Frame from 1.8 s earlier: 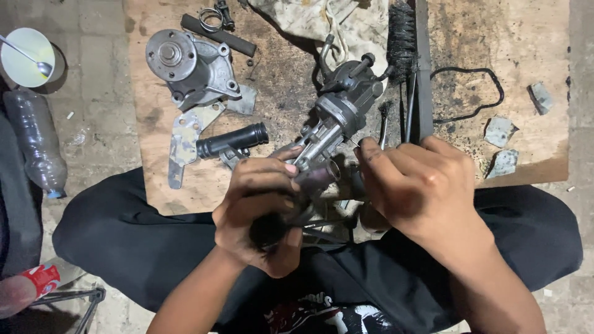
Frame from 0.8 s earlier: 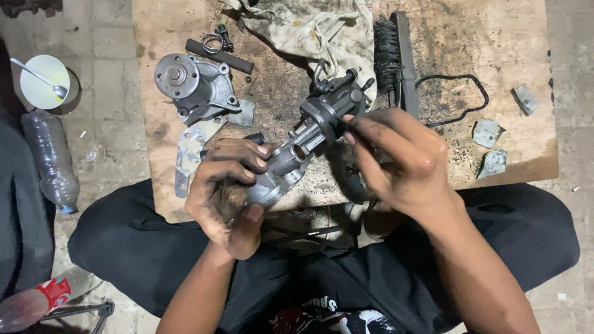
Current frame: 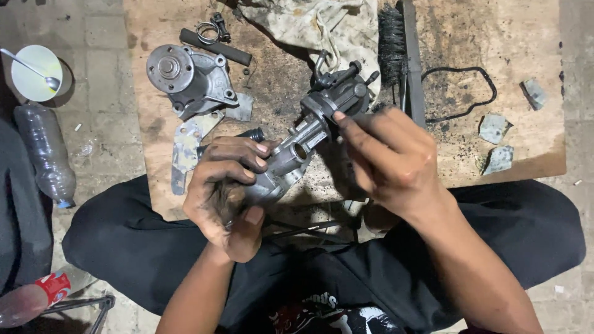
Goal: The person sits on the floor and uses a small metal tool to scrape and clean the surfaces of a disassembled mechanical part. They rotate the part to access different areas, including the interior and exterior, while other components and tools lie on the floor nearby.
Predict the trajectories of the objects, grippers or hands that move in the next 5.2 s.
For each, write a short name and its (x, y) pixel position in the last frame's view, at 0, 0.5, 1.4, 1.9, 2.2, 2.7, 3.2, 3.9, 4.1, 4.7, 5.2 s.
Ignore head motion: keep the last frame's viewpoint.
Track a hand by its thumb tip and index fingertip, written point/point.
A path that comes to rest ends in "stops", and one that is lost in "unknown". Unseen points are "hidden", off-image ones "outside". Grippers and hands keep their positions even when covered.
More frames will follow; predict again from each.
grey metal engine housing with pipe outlet: (302, 141) (304, 140) (303, 144) (303, 142) (302, 143) (302, 142) (300, 143) (303, 151) stops
small thin dark scraper: (336, 121) (333, 126) (342, 129) (344, 129) (341, 130) (339, 130) (338, 132) (334, 126) (345, 121) (342, 136) (328, 149)
left hand: (258, 209)/(246, 179) (258, 206)/(247, 175) (264, 207)/(251, 179) (263, 209)/(251, 179) (263, 211)/(251, 182) (264, 207)/(252, 179) (264, 208)/(252, 180) (275, 221)/(267, 194) (284, 225)/(279, 198) stops
right hand: (341, 135)/(338, 124) (340, 128)/(343, 141) (347, 141)/(345, 136) (351, 142)/(348, 139) (349, 146)/(344, 129) (348, 152)/(344, 130) (345, 151)/(342, 136) (350, 152)/(337, 120) (354, 133)/(351, 128) (360, 159)/(347, 137) (353, 165)/(327, 141)

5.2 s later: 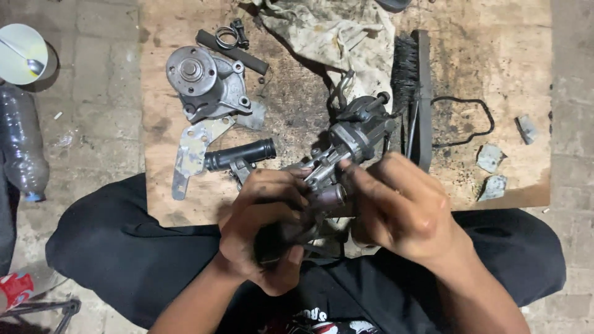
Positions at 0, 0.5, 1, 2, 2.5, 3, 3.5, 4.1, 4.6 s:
grey metal engine housing with pipe outlet: (327, 172) (327, 168) (327, 170) (331, 177) (334, 184) (332, 183) (333, 181) (328, 176) (330, 175)
small thin dark scraper: (343, 168) (362, 150) (372, 142) (341, 176) (365, 164) (372, 153) (364, 178) (362, 157) (368, 153)
left hand: (301, 247)/(296, 219) (293, 243)/(286, 213) (294, 244)/(288, 214) (302, 253)/(300, 226) (315, 262)/(315, 237) (313, 260)/(313, 235) (314, 260)/(312, 236) (302, 248)/(299, 223) (302, 250)/(299, 221)
right hand: (366, 186)/(345, 161) (367, 163)/(363, 146) (380, 157)/(377, 140) (359, 189)/(341, 168) (377, 180)/(371, 162) (382, 166)/(377, 149) (387, 186)/(369, 177) (366, 167)/(365, 149) (378, 162)/(375, 154)

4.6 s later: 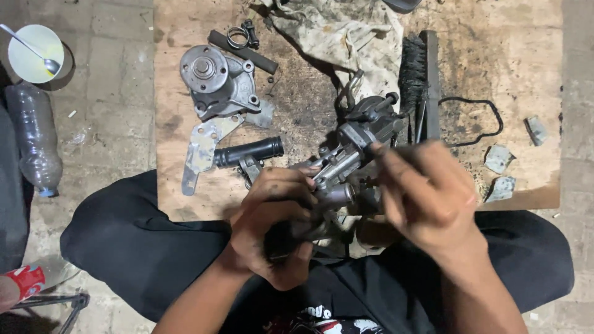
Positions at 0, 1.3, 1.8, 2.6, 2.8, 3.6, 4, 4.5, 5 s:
grey metal engine housing with pipe outlet: (336, 172) (336, 172) (336, 172) (335, 171) (335, 170) (329, 165) (326, 159) stops
small thin dark scraper: (373, 151) (385, 158) (382, 159) (365, 168) (379, 158) (369, 152) (367, 148) (362, 148) (361, 156)
left hand: (309, 244)/(306, 216) (312, 245)/(309, 218) (311, 246)/(306, 219) (307, 245)/(303, 218) (307, 245)/(302, 218) (298, 230)/(287, 203) (289, 222)/(284, 193) stops
right hand: (383, 160)/(380, 153) (391, 178)/(392, 153) (384, 176)/(387, 162) (374, 182)/(373, 171) (382, 179)/(383, 170) (382, 166)/(377, 152) (380, 162)/(376, 146) (373, 167)/(365, 147) (371, 173)/(365, 157)

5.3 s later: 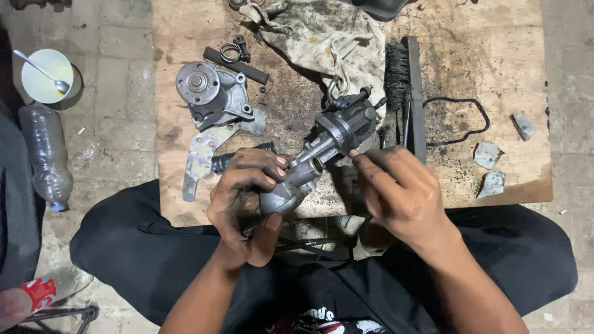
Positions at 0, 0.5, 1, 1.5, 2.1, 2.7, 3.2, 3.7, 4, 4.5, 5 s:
small thin dark scraper: (351, 157) (351, 156) (352, 142) (354, 146) (350, 145) (352, 154) (346, 159) (361, 151) (351, 140) stops
right hand: (362, 166)/(357, 155) (353, 161)/(353, 159) (354, 165)/(357, 141) (356, 160)/(358, 148) (354, 153)/(351, 156) (360, 173)/(359, 161) (351, 168)/(350, 164) (370, 160)/(364, 157) (356, 152)/(354, 143) (369, 156)/(358, 139) (371, 155)/(356, 139)

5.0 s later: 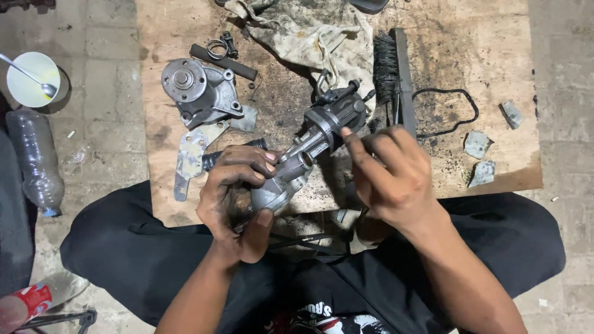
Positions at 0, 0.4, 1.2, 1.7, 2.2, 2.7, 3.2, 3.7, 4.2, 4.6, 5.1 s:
grey metal engine housing with pipe outlet: (303, 148) (302, 149) (302, 149) (301, 150) (301, 151) (296, 154) (286, 156) (286, 153) (282, 154) (263, 158) (299, 142)
small thin dark scraper: (343, 135) (343, 139) (333, 149) (336, 145) (348, 139) (336, 154) (336, 152) (335, 146) (344, 129) (344, 145) (310, 165)
left hand: (270, 206)/(260, 181) (268, 208)/(256, 181) (270, 211)/(258, 182) (269, 208)/(261, 183) (272, 213)/(260, 184) (270, 213)/(258, 184) (268, 219)/(258, 183) (269, 212)/(257, 181) (267, 212)/(255, 183) (233, 186)/(219, 156) (294, 129)/(336, 67)
right hand: (360, 150)/(344, 135) (358, 156)/(345, 136) (344, 158)/(344, 143) (344, 153)/(344, 136) (356, 144)/(357, 126) (348, 167)/(338, 158) (349, 159)/(347, 145) (337, 156)/(340, 170) (344, 138)/(348, 152) (350, 153)/(349, 152) (314, 176)/(309, 166)

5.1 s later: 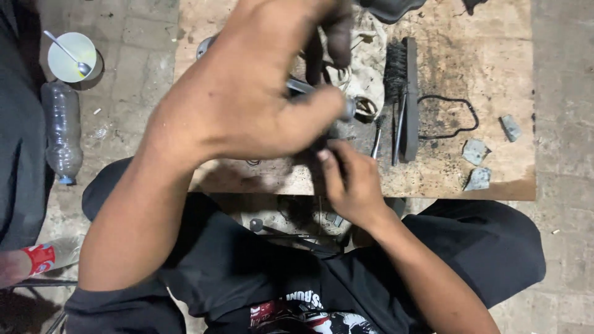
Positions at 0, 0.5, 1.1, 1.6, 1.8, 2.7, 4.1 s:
grey metal engine housing with pipe outlet: (320, 93) (301, 86) (279, 73) (293, 76) (291, 80) (292, 79) (289, 84)
small thin dark scraper: (321, 147) (361, 136) (343, 126) (337, 131) (335, 132) (335, 136) hidden
left hand: (318, 82)/(360, 28) (304, 31)/(297, 35) (273, 55)/(298, 25) (289, 78)/(311, 30) (290, 82)/(308, 34) (295, 81)/(306, 36) (284, 70)/(309, 46)
right hand: (323, 157)/(320, 148) (374, 147)/(374, 142) (354, 140)/(354, 136) (349, 148)/(345, 133) (347, 150)/(342, 133) (348, 156)/(344, 140) (362, 143)/(359, 136)

